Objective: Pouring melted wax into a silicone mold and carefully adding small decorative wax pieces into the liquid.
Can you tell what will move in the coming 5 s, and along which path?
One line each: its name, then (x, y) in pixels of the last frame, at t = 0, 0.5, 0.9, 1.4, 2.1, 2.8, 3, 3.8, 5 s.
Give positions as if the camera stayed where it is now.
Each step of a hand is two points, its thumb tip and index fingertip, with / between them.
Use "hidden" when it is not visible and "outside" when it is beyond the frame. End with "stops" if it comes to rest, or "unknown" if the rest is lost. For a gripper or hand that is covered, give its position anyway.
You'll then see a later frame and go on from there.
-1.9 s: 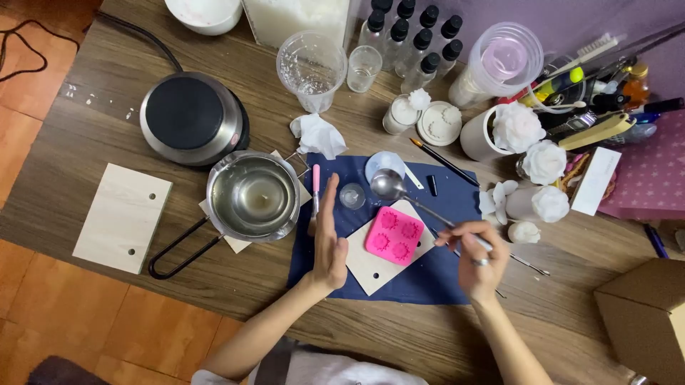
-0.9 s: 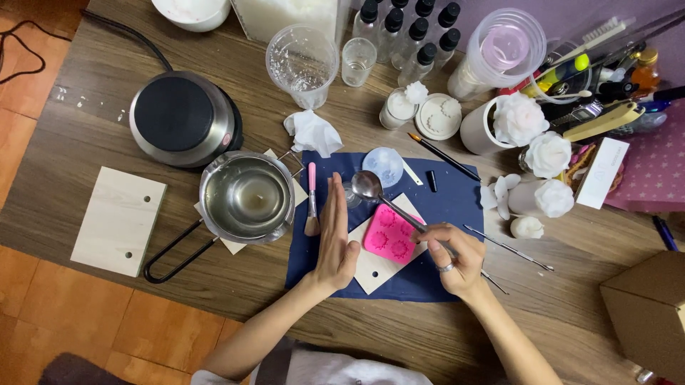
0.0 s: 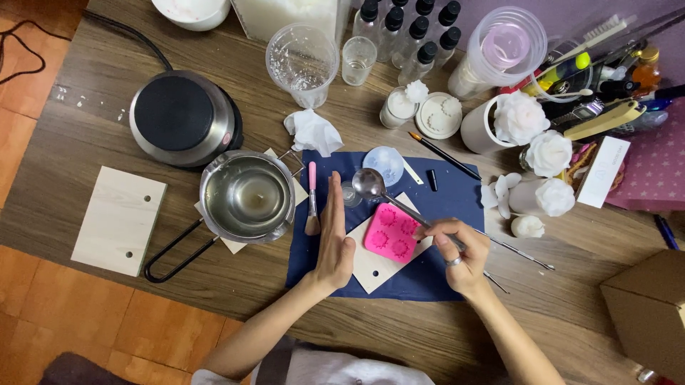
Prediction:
metal ladle spoon: (407, 211) (405, 215) (398, 222) (395, 225) (412, 206) (267, 243) (261, 243) (262, 232) (262, 232)
right hand: (438, 233)/(425, 233) (428, 245)/(415, 241) (418, 258)/(408, 254) (421, 264)/(408, 258) (451, 246)/(434, 244) (290, 299)/(271, 276) (272, 300)/(253, 270) (426, 182)/(429, 175) (461, 188)/(466, 169)

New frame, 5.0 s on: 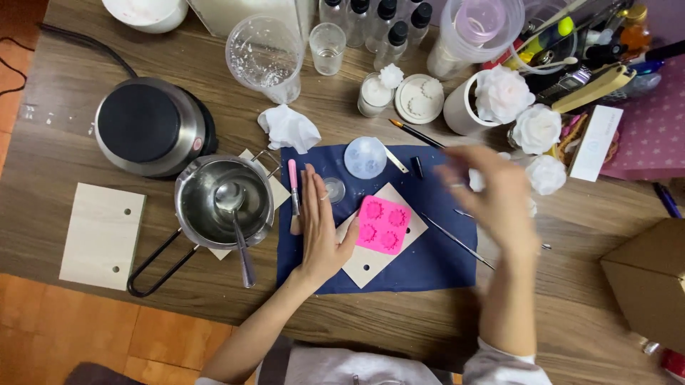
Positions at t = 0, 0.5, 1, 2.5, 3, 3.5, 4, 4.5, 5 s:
right hand: (439, 172)/(443, 152) (493, 192)/(503, 183) (440, 201)/(441, 183) (486, 182)/(490, 179) (500, 241)/(502, 239) (447, 165)/(451, 169) (434, 203)/(437, 198) (418, 179)/(423, 180) (425, 181)/(431, 180)

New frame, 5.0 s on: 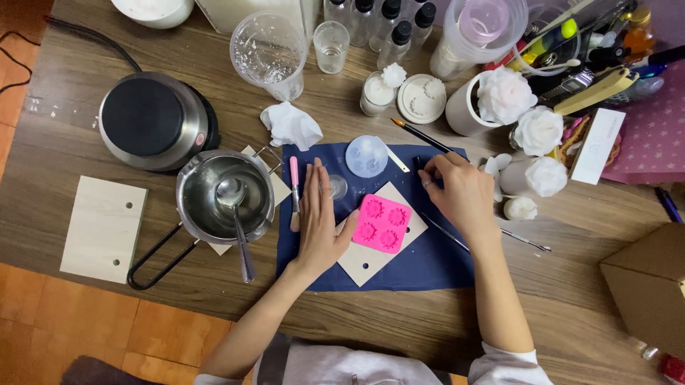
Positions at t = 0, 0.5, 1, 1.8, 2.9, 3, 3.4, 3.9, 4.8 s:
right hand: (425, 176)/(430, 175) (402, 210)/(403, 197) (404, 217)/(405, 206) (366, 177)/(366, 151) (366, 179)/(367, 128) (365, 177)/(367, 128) (365, 178)/(364, 132) (359, 185)/(358, 137) (365, 186)/(367, 141)

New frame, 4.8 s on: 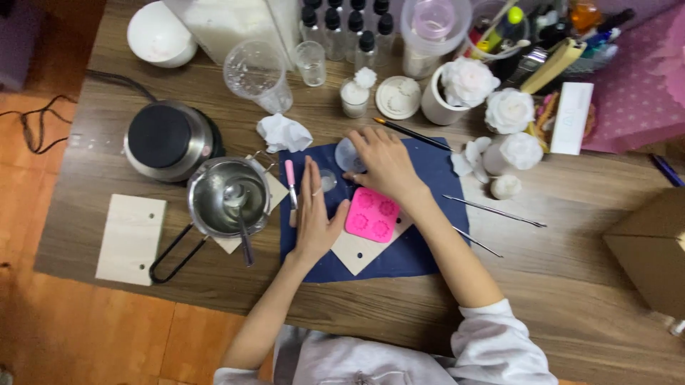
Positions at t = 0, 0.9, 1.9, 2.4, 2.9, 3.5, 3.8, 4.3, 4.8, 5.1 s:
white wax petal strip: (474, 158) (474, 158) hidden hidden (467, 156) (371, 171) (326, 171) (322, 165) (321, 181) (320, 180)
left hand: (347, 202)/(314, 161) (345, 201)/(314, 161) (319, 183)/(317, 157) stops
right hand: (353, 179)/(349, 137) (314, 179)/(315, 176) (465, 162)/(472, 151) (481, 166)/(476, 149) (484, 161)/(479, 143) (383, 152)/(380, 148) (328, 159)/(327, 158) (326, 157)/(326, 141) (322, 170)/(324, 174) (316, 167)/(327, 173)

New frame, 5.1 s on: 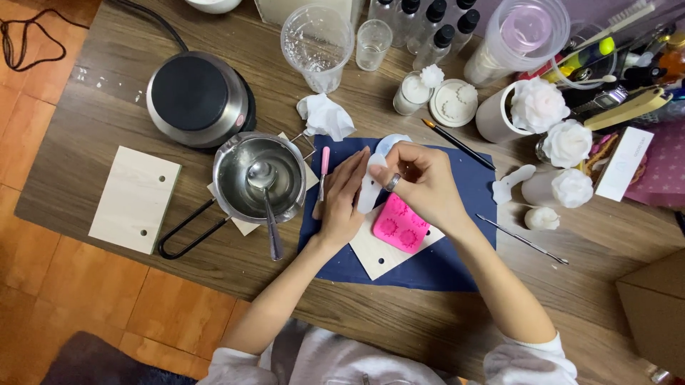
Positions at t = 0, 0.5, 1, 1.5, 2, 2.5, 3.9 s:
white wax petal strip: (371, 183) (367, 185) (367, 187) (367, 186) (370, 184) (368, 184) (437, 172)
right hand: (369, 168)/(380, 177) (368, 172)/(383, 181) (366, 176)/(373, 180) (366, 175)/(373, 181) (371, 175)/(377, 181) (370, 175)/(377, 180) (435, 175)/(437, 166)

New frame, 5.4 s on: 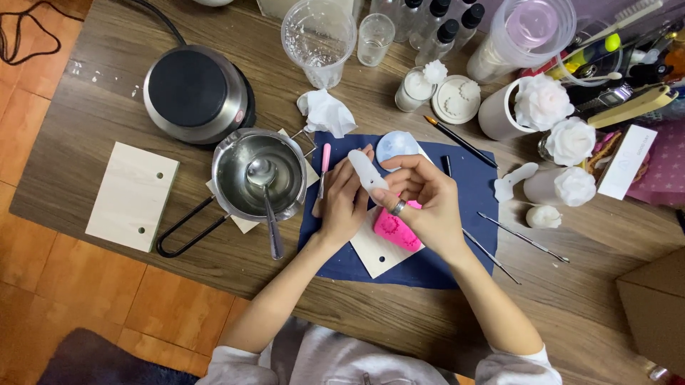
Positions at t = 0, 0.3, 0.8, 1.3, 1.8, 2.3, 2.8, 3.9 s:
white wax petal strip: (371, 179) (371, 177) (370, 178) (370, 181) (371, 179) (371, 179) (385, 173) (374, 177)
right hand: (373, 195)/(383, 166) (372, 194)/(381, 165) (369, 195)/(375, 165) (376, 193)/(376, 176) (374, 192)/(379, 186) (374, 191)/(379, 185) (392, 180)/(397, 174) (377, 185)/(374, 172)

